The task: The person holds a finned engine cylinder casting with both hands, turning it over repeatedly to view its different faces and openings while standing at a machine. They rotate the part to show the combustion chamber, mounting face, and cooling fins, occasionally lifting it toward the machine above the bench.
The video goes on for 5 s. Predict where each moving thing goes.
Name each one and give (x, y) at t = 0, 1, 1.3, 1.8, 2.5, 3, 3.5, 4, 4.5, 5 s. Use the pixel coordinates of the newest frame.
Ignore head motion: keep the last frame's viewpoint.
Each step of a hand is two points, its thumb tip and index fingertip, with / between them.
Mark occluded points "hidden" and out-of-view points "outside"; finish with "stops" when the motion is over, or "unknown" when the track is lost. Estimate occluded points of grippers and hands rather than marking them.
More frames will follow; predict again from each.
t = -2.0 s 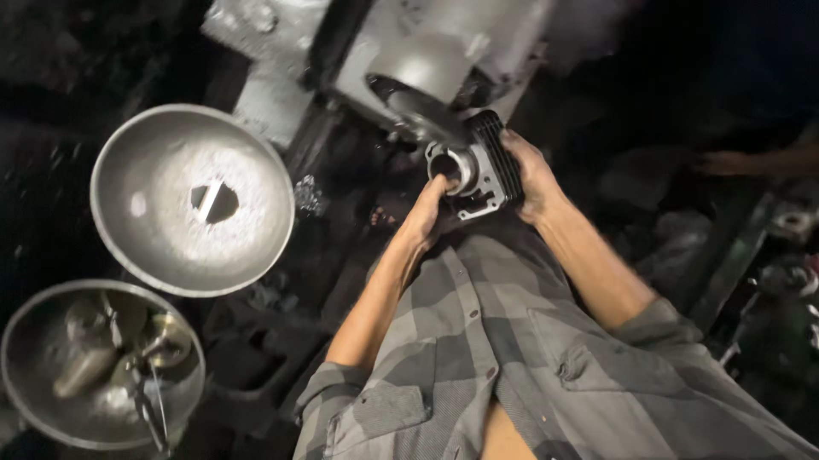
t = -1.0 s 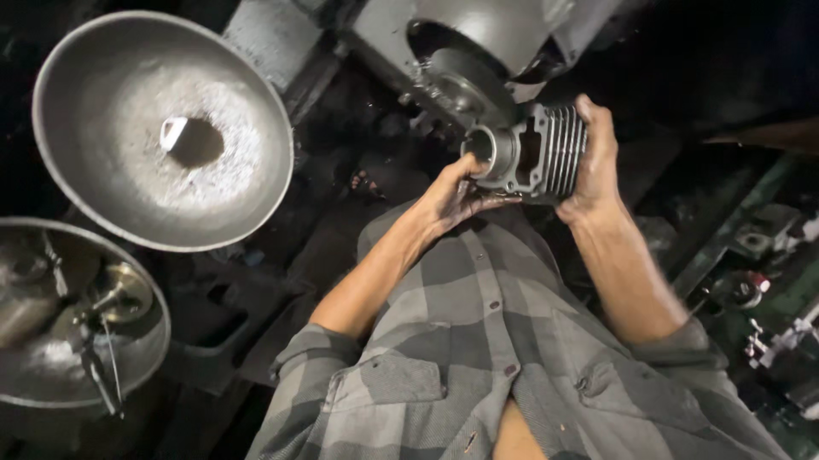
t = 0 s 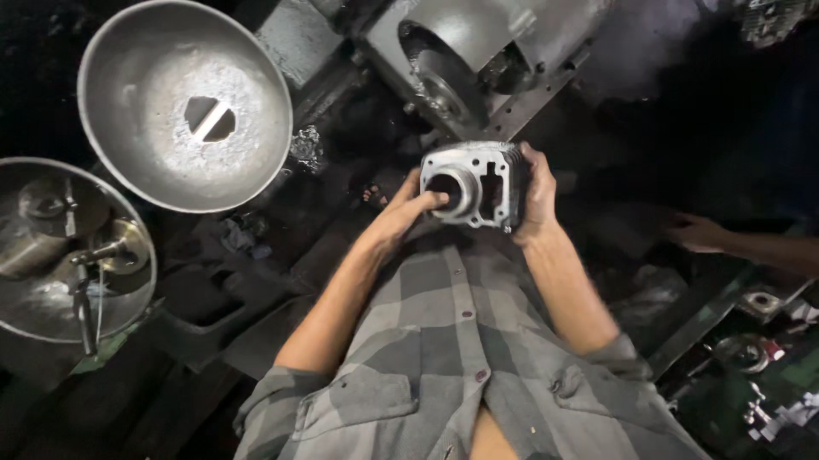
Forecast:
finned engine cylinder barrel: (473, 185) (519, 167) (545, 224) (514, 176) (453, 228) (489, 181) (483, 177) (474, 172) (477, 172) (482, 172)
left hand: (443, 195)/(445, 164) (473, 168)/(497, 162) (488, 248)/(519, 186) (473, 171)/(508, 182) (419, 274)/(431, 171) (482, 188)/(456, 137) (477, 189)/(446, 139) (472, 181)/(442, 133) stops
right hand: (525, 142)/(483, 147) (573, 121)/(528, 119) (618, 160)/(552, 175) (563, 141)/(541, 134) (483, 207)/(448, 180) (538, 147)/(514, 147) (527, 144)/(503, 146) (518, 137)/(492, 141) (521, 142)/(491, 140) (523, 135)/(498, 139)

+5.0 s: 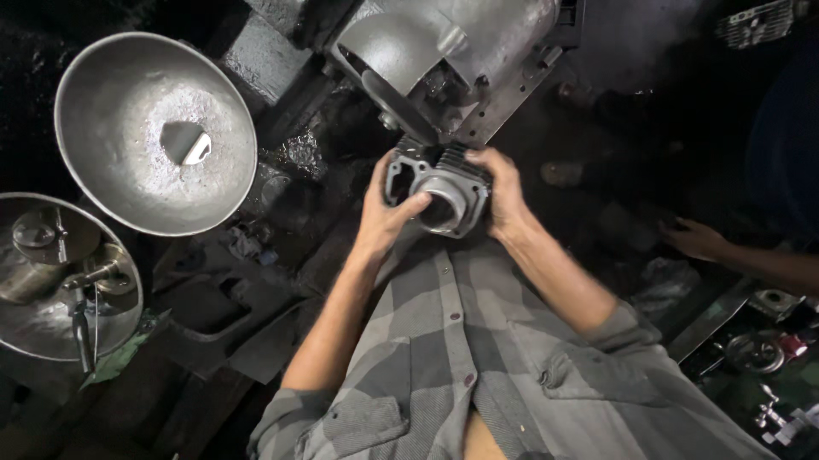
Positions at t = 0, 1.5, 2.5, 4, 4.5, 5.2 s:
finned engine cylinder barrel: (439, 188) (401, 182) (404, 183) (426, 189) (435, 193) (448, 182)
left hand: (430, 196)/(404, 148) (368, 222)/(352, 166) (397, 223)/(356, 171) (396, 185)/(386, 146) (407, 202)/(390, 156) (420, 172)/(411, 141)
right hand: (475, 151)/(455, 154) (448, 196)/(434, 162) (467, 183)/(422, 159) (453, 165)/(433, 168) (471, 151)/(443, 154) (508, 144)/(457, 151)

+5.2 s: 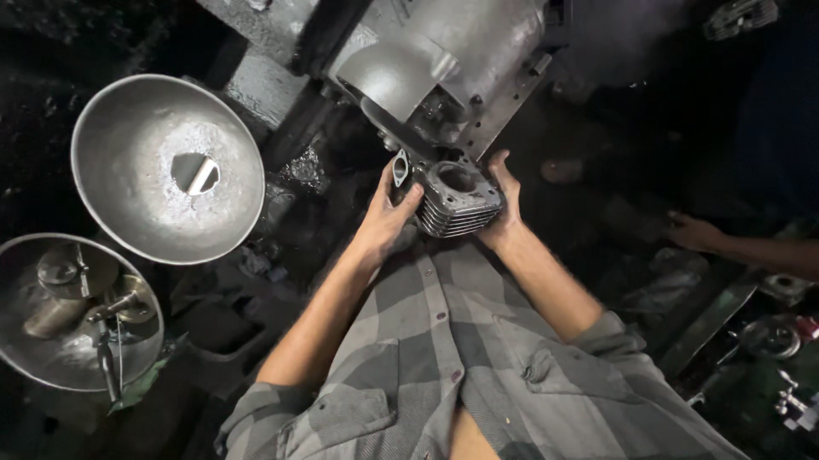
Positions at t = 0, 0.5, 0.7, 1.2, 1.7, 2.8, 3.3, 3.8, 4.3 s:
finned engine cylinder barrel: (448, 194) (416, 184) (447, 188) (425, 183) (534, 211) (485, 193) (501, 247) (427, 196) (492, 201)
left hand: (420, 187)/(409, 156) (383, 186)/(376, 158) (416, 177)/(404, 152) (390, 178)/(380, 153) (478, 294)/(478, 183) (442, 196)/(447, 166) (450, 285)/(477, 203) (383, 196)/(379, 167) (453, 195)/(443, 167)
right hand: (505, 152)/(455, 163) (475, 130)/(419, 144) (508, 137)/(448, 142) (484, 130)/(426, 140) (592, 235)/(558, 206) (536, 194)/(510, 171) (565, 242)/(532, 197) (459, 175)/(430, 178) (528, 183)/(514, 187)

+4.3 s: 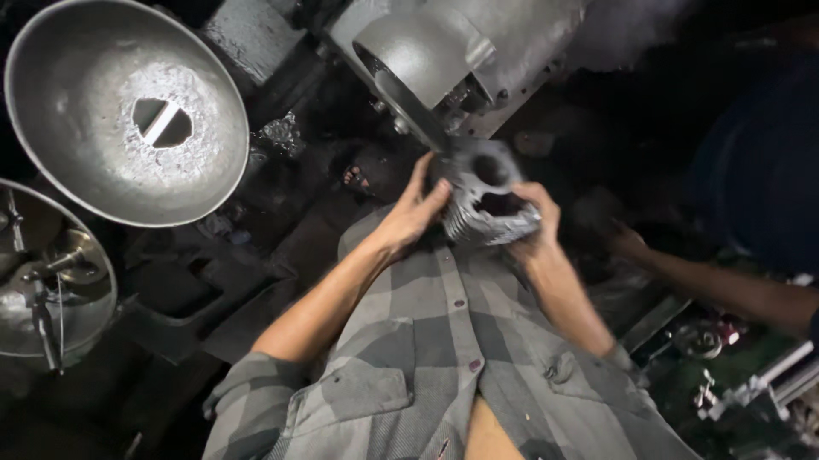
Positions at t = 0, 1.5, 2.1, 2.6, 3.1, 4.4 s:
finned engine cylinder barrel: (486, 192) (407, 272) (293, 297) hidden hidden hidden
left hand: (452, 182)/(442, 151) (390, 293)/(364, 257) (289, 290)/(262, 269) (280, 199)/(271, 184) (285, 201)/(288, 199) (381, 326)/(370, 309)
right hand: (524, 179)/(508, 181) (406, 259)/(399, 241) (391, 281)/(385, 272) unknown

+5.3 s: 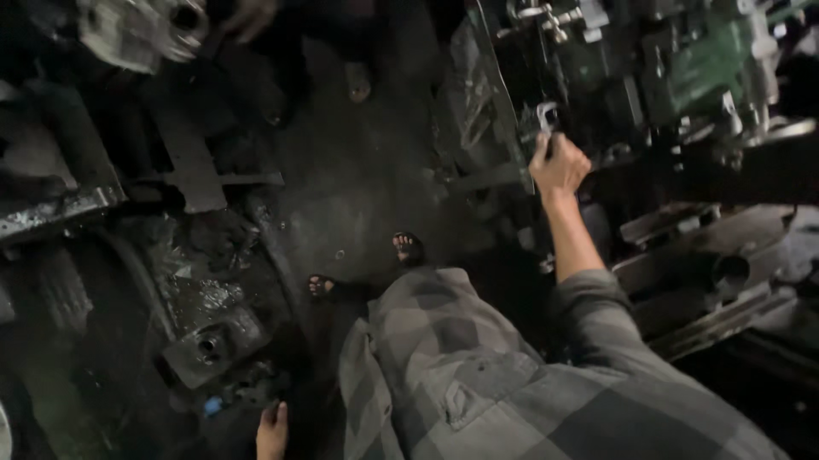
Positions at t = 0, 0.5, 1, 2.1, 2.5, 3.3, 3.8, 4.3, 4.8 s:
grimy finned cylinder head: (141, 28) (141, 28) outside (222, 251) (169, 241) (162, 230) (175, 212) (159, 241) (173, 211)
left hand: (287, 387)/(277, 394) (319, 374)/(313, 377) (318, 350)/(313, 352) (148, 330)/(117, 288) (55, 299)/(51, 290) (25, 269)/(28, 275) (78, 238)/(65, 249) (21, 287)/(23, 288) (77, 237)/(67, 242)
right hand: (537, 129)/(546, 143) outside outside (168, 214)/(171, 225) (97, 197)/(115, 221) (81, 184)/(96, 211) (141, 162)/(142, 190) (94, 191)/(109, 216) (141, 163)/(140, 190)

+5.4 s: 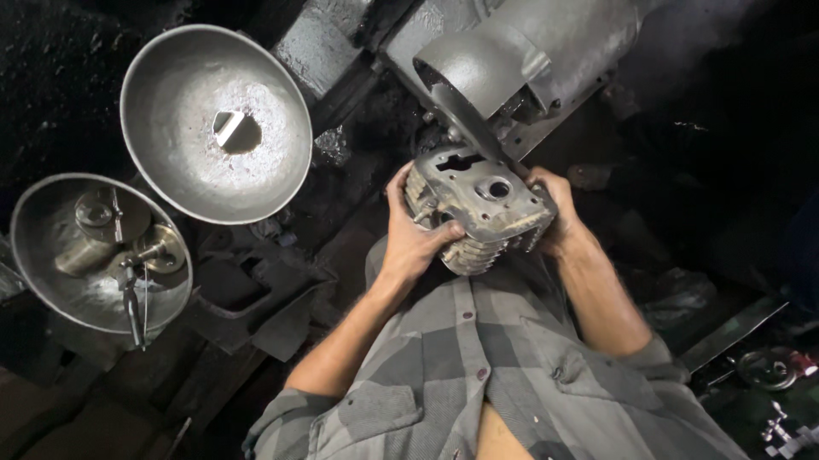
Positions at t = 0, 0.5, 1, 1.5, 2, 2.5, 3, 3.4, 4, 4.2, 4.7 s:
grimy finned cylinder head: (476, 207) (510, 202) (563, 202) (570, 196) (538, 192) (563, 200) (501, 191) (488, 220) (507, 206) (505, 195) (499, 194)
left hand: (467, 228)/(416, 162) (501, 216)/(456, 153) (520, 198)/(542, 176) (534, 176)/(579, 154) (504, 170)/(554, 163) (526, 173)/(578, 158) (469, 174)/(503, 172) (428, 235)/(445, 196) (495, 217)/(452, 162) (492, 193)/(453, 158) (478, 183)/(449, 161)
right hand: (528, 177)/(494, 180) (557, 189)/(535, 186) (611, 213)/(622, 162) (611, 209)/(636, 153) (568, 182)/(584, 138) (594, 205)/(613, 150) (542, 161)/(543, 141) (541, 197)/(521, 182) (543, 172)/(510, 171) (540, 161)/(509, 163) (536, 157)/(501, 162)

